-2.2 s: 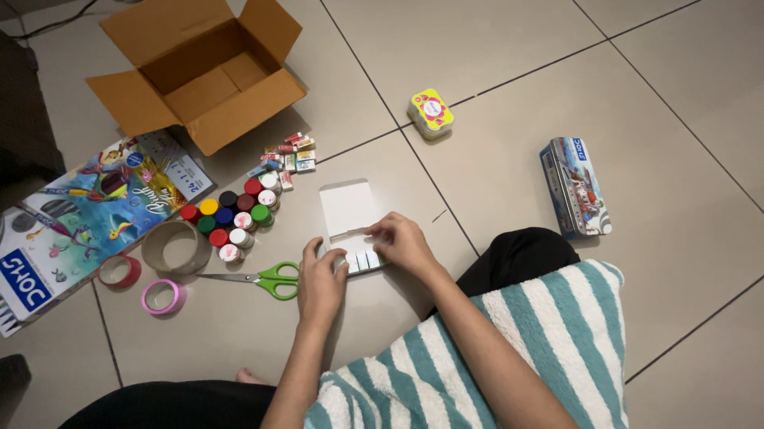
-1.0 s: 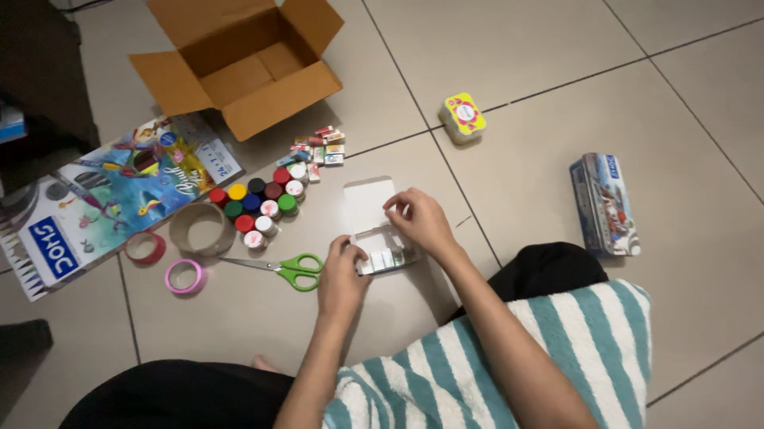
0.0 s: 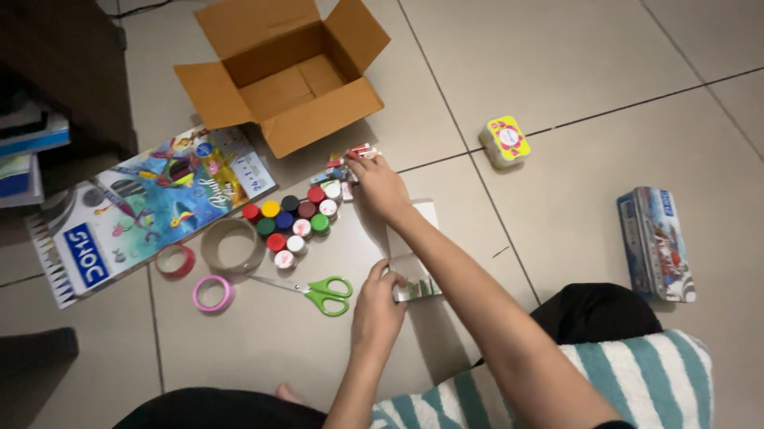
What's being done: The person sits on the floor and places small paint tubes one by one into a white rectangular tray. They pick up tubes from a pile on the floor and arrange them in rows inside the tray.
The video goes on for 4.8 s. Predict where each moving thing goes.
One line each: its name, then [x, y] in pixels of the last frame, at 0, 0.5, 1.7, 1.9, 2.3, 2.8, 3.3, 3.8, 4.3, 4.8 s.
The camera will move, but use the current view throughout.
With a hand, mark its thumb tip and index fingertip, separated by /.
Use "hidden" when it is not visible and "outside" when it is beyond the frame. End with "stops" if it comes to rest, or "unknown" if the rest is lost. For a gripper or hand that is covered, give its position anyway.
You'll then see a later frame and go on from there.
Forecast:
small white cardboard tray with flap lid: [413, 274] [414, 272] [426, 276] [433, 277] [431, 283] [435, 282] [436, 280] [430, 280] stops
white eraser with green sleeve: hidden hidden [459, 287] [445, 284] [441, 277] [419, 291] [418, 294] stops
left hand: [401, 301]/[400, 287] [399, 301]/[402, 285] [415, 295]/[401, 272] [404, 289]/[405, 276] [413, 298]/[408, 289] [420, 311]/[412, 277] stops
right hand: [361, 188]/[348, 159] [358, 174]/[357, 164] [443, 292]/[457, 276] [437, 287]/[453, 280] [441, 274]/[443, 263] [423, 284]/[427, 277] [422, 289]/[423, 281] [432, 288]/[420, 279] [423, 294]/[417, 284] [443, 297]/[434, 272]

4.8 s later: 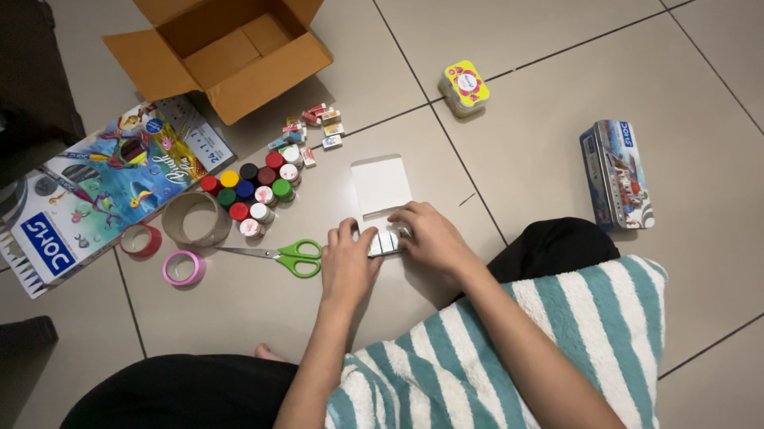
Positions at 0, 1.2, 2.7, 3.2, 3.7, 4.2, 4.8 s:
white eraser with green sleeve: hidden hidden hidden hidden [303, 137] [393, 206] [388, 220]
left hand: [379, 262]/[374, 230] [377, 259]/[375, 235] [379, 263]/[365, 222] [383, 257]/[368, 223] [383, 260]/[372, 220] [391, 256]/[363, 216] [390, 259]/[364, 217]
right hand: [403, 243]/[393, 220] [402, 252]/[389, 232] [298, 158]/[288, 139] [296, 152]/[291, 141] [308, 151]/[311, 135] [392, 221]/[394, 204] [389, 218]/[388, 210]

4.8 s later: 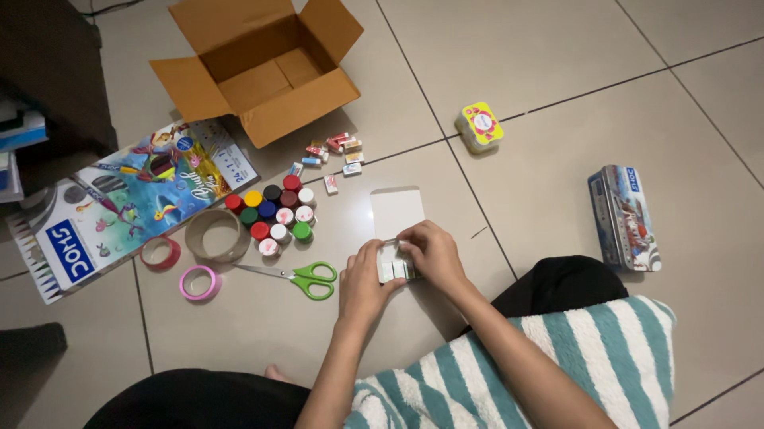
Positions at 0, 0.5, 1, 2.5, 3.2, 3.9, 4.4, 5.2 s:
left hand: [403, 284]/[380, 242] [404, 286]/[381, 241] [404, 286]/[381, 242] [406, 285]/[392, 259] stops
right hand: [404, 245]/[403, 237] [401, 244]/[405, 236] [397, 251]/[402, 240] [407, 242]/[405, 239] [402, 244]/[400, 236] [381, 188]/[380, 179] [362, 165]/[355, 147] [367, 164]/[367, 154]

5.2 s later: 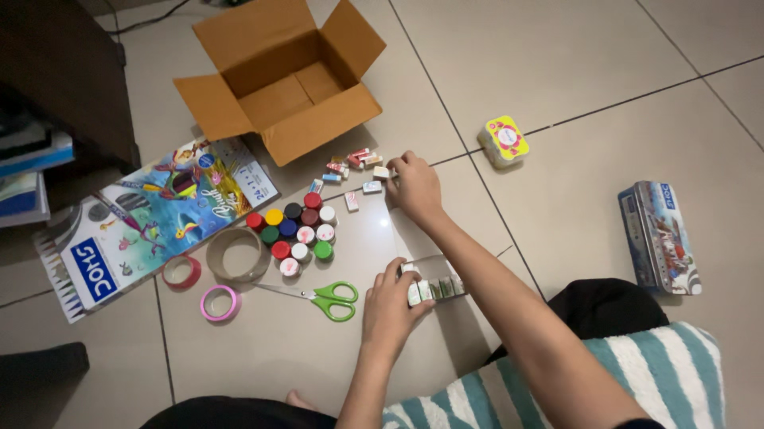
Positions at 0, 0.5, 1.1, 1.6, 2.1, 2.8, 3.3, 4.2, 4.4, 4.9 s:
white eraser with yellow sleeve: [382, 173] [434, 226] [432, 260] [432, 257] [428, 270] [426, 271] [425, 270] hidden hidden hidden
left hand: [431, 307]/[417, 281] [431, 304]/[416, 272] [434, 306]/[411, 260] [433, 305]/[412, 260] [435, 306]/[413, 261] [435, 309]/[414, 255] [432, 306]/[415, 260] stops
right hand: [390, 179]/[391, 169] [441, 235]/[442, 220] [434, 263]/[437, 250] [436, 259]/[446, 245] [434, 264]/[446, 252] [431, 273]/[440, 250] [432, 272]/[438, 250] [379, 210]/[380, 199] [373, 199]/[371, 183] [382, 196]/[377, 187]

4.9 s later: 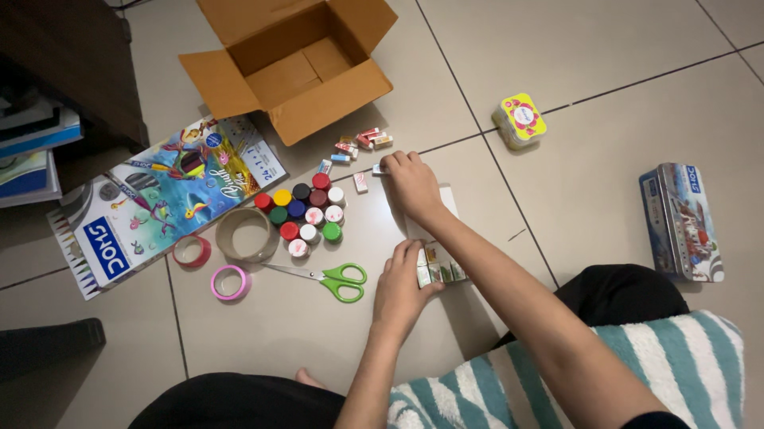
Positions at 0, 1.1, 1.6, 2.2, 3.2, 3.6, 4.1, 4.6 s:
white eraser with yellow sleeve: [382, 142] [382, 142] [383, 141] [387, 152] [464, 237] [451, 241] [445, 246] [450, 255]
left hand: [440, 289]/[420, 243] [439, 290]/[419, 244] [440, 289]/[421, 241] [442, 288]/[421, 241] [440, 291]/[423, 239] [450, 258]/[441, 241] [440, 253]/[435, 242] [435, 262]/[438, 246]
right hand: [391, 176]/[385, 166] [388, 170]/[387, 158] [392, 149]/[392, 140] [399, 156]/[395, 148] [476, 245]/[469, 225] [463, 243]/[457, 234] [454, 258]/[454, 229] [456, 267]/[453, 244]

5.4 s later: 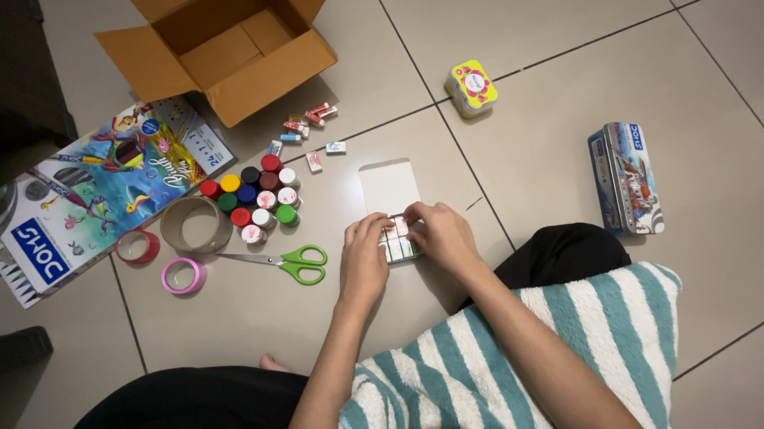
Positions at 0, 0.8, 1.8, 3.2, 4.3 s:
white eraser with yellow sleeve: [302, 129] [302, 129] hidden [302, 130] [421, 220]
left hand: [380, 249]/[389, 226] [404, 267]/[389, 217] [402, 262]/[387, 218] [403, 257]/[388, 213] [400, 268]/[378, 207]
right hand: [411, 235]/[410, 219] [408, 230]/[410, 213] [312, 151]/[308, 121] [310, 138]/[312, 118] [424, 217]/[425, 210]

